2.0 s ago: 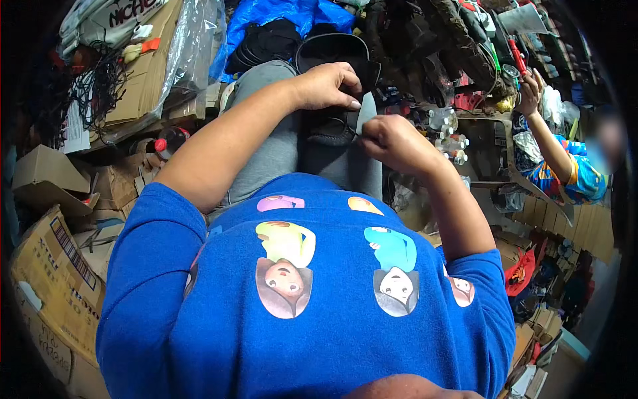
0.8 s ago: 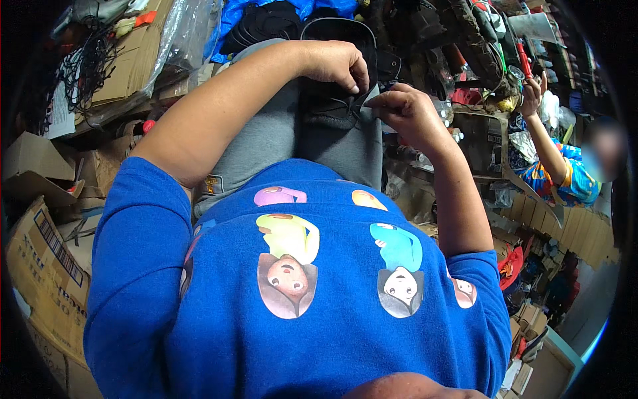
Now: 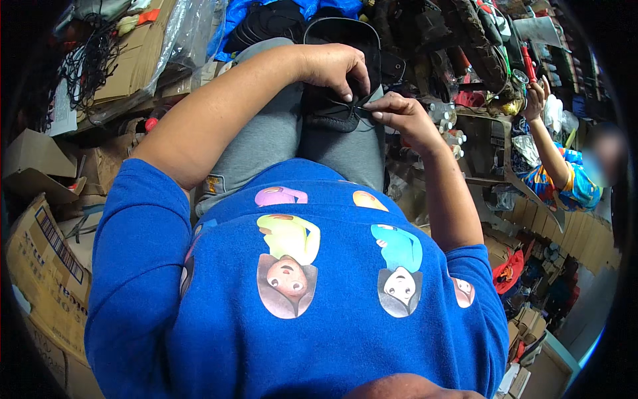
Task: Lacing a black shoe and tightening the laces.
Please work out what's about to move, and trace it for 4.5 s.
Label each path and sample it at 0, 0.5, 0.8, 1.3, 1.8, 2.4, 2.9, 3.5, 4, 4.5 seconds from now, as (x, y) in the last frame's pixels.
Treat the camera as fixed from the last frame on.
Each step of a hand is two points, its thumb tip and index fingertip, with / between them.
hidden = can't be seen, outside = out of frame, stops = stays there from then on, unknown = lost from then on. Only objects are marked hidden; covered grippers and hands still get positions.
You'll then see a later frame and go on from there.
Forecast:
black shoe: (331, 88) (338, 78) (338, 78) (338, 76) (337, 75) (338, 75) (336, 74) (337, 72) stops
thin black lace: (349, 106) (332, 104) (304, 93) (343, 107) stops
left hand: (345, 102)/(365, 95) (283, 87)/(314, 83) (227, 81)/(239, 74) (319, 103)/(334, 100) (316, 103)/(328, 102) (325, 105)/(332, 101) (322, 105)/(328, 99) (313, 105)/(325, 98) (327, 107)/(330, 99) (324, 105)/(326, 94)
right hand: (372, 120)/(364, 110) (370, 130)/(358, 113) (372, 131)/(356, 111) (381, 127)/(358, 109) (375, 113)/(357, 108) (370, 119)/(356, 108) (363, 116)/(354, 105) (368, 120)/(360, 103) (359, 114)/(352, 100) (360, 118)/(354, 102)

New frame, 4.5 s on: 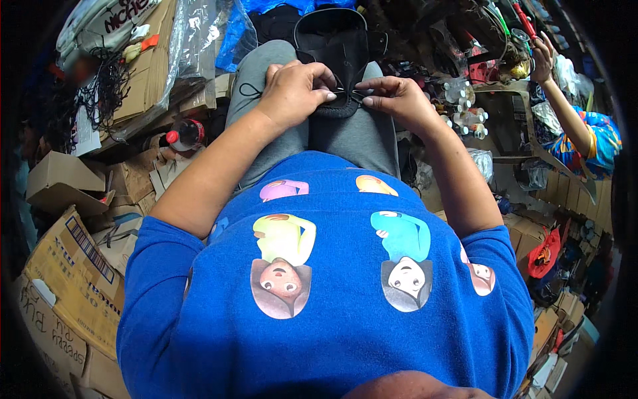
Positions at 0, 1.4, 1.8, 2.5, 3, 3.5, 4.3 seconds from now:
black shoe: (335, 60) (334, 58) (335, 63) (335, 63) (341, 67) (343, 67) (334, 86)
thin black lace: (347, 93) (352, 93) (335, 91) (326, 88) (356, 87) (354, 94) (344, 93)
left hand: (328, 96)/(328, 85) (334, 92)/(336, 88) (241, 91)/(248, 84) (79, 112)/(85, 102) (345, 76)/(352, 58) (340, 91)/(355, 81) (339, 78)/(351, 56)
right hand: (365, 102)/(357, 89) (373, 90)/(375, 85) (422, 95)/(421, 90) (460, 130)/(458, 121) (376, 81)/(372, 75) (374, 102)/(366, 92) (353, 97)/(350, 88)

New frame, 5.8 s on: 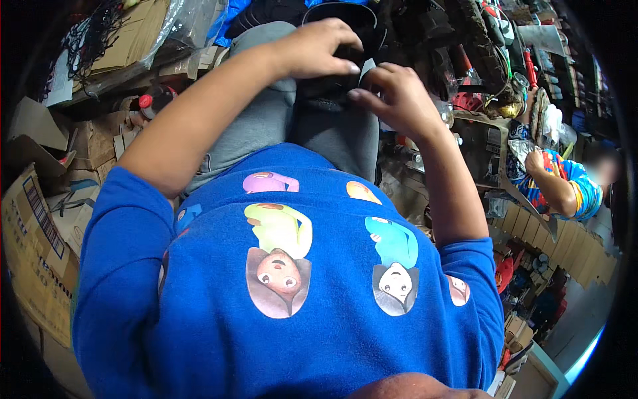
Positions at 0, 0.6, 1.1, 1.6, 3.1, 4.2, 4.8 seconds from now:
black shoe: (333, 80) (336, 74) (334, 72) (331, 75) (340, 61) stops
thin black lace: (341, 98) (332, 89) (332, 89) (331, 90) (343, 86) stops
thin metal awl: hidden (383, 102) (371, 91) (366, 90) hidden (360, 89) (358, 87)
left hand: (348, 68)/(355, 46) (348, 69)/(357, 59) (349, 73)/(359, 69) (341, 82)/(358, 73) (314, 80)/(328, 78) (325, 72)/(336, 74) (319, 74)/(328, 71)
right hand: (359, 94)/(369, 87) (386, 112)/(384, 106) (383, 102)/(373, 91) (376, 99)/(368, 90) (380, 102)/(358, 89) (361, 98)/(353, 85) (368, 101)/(362, 86)

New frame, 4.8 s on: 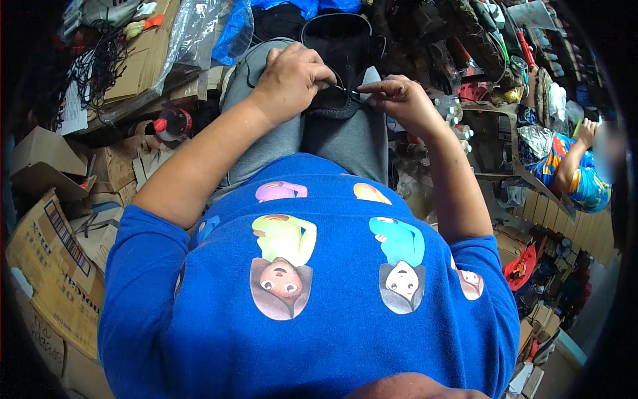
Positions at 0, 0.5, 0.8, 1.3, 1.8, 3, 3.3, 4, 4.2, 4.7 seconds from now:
thin black lace: (345, 92) (347, 93) (350, 93) (360, 94) (364, 106) (353, 91) (334, 88) (328, 86) (349, 91) (356, 93)
thin metal awl: (361, 92) (371, 93) (377, 93) (388, 94) hidden hidden hidden hidden hidden hidden
left hand: (322, 85)/(330, 80) (337, 96)/(337, 85) (323, 88)/(325, 81) (339, 91)/(339, 87) (356, 105)/(337, 94) (330, 92)/(336, 88) (256, 83)/(262, 79) (119, 66)/(122, 61) (313, 75)/(325, 54) (348, 90)/(348, 78)
right hand: (372, 104)/(364, 91) (357, 97)/(355, 88) (367, 92)/(373, 93) (395, 101)/(393, 99) (370, 130)/(374, 123) (370, 97)/(368, 94) (417, 105)/(418, 103) (445, 141)/(443, 133) (394, 96)/(387, 83) (373, 93)/(365, 87)

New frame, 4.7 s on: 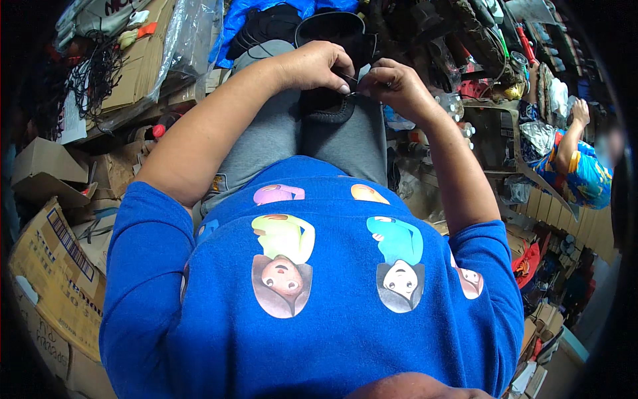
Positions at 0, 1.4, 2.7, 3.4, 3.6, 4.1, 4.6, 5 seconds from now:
thin black lace: (353, 95) (332, 100) (333, 90) (357, 101) (357, 101) (350, 93) (329, 83) (340, 88)
thin metal awl: hidden (389, 93) hidden (372, 92) (371, 93) (368, 90) (365, 92) (362, 94)
left hand: (344, 92)/(344, 80) (296, 116)/(303, 93) (317, 129)/(321, 109) (346, 75)/(353, 55) (347, 76)/(352, 60) (351, 81)/(361, 75) (306, 68)/(325, 59) (312, 87)/(325, 79)
right hand: (370, 94)/(361, 88) (415, 96)/(406, 103) (360, 104)/(374, 99) (384, 105)/(373, 93) (386, 102)/(375, 92) (386, 100)/(370, 89) (371, 106)/(363, 92) (384, 108)/(360, 93)

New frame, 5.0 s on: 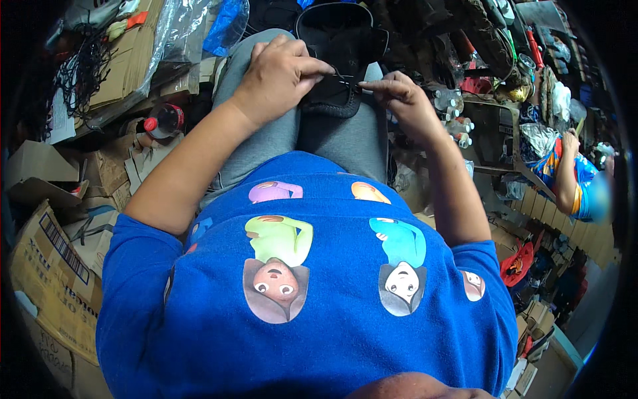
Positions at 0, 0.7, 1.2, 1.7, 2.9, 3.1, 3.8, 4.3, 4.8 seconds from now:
black shoe: (337, 62) (338, 60) (341, 59) (340, 58) (341, 57) (341, 56) (342, 57) (334, 57) (338, 41)
thin black lace: (344, 82) (346, 85) (348, 83) (350, 84) (350, 91) (346, 90) (362, 93) (346, 85) (361, 93)
left hand: (313, 79)/(328, 72) (312, 82)/(326, 77) (324, 79)/(334, 74) (327, 86)/(329, 74) (327, 91)/(330, 78) (332, 92)/(332, 80) (327, 87)/(334, 82) (310, 87)/(316, 85) (347, 88)/(352, 87)
right hand: (387, 104)/(363, 87) (379, 91)/(363, 83) (370, 94)/(357, 82) (366, 94)/(360, 79) (364, 101)/(357, 86) (356, 93)/(354, 85) (405, 92)/(404, 90) (375, 89)/(367, 84) (382, 70)/(368, 76)

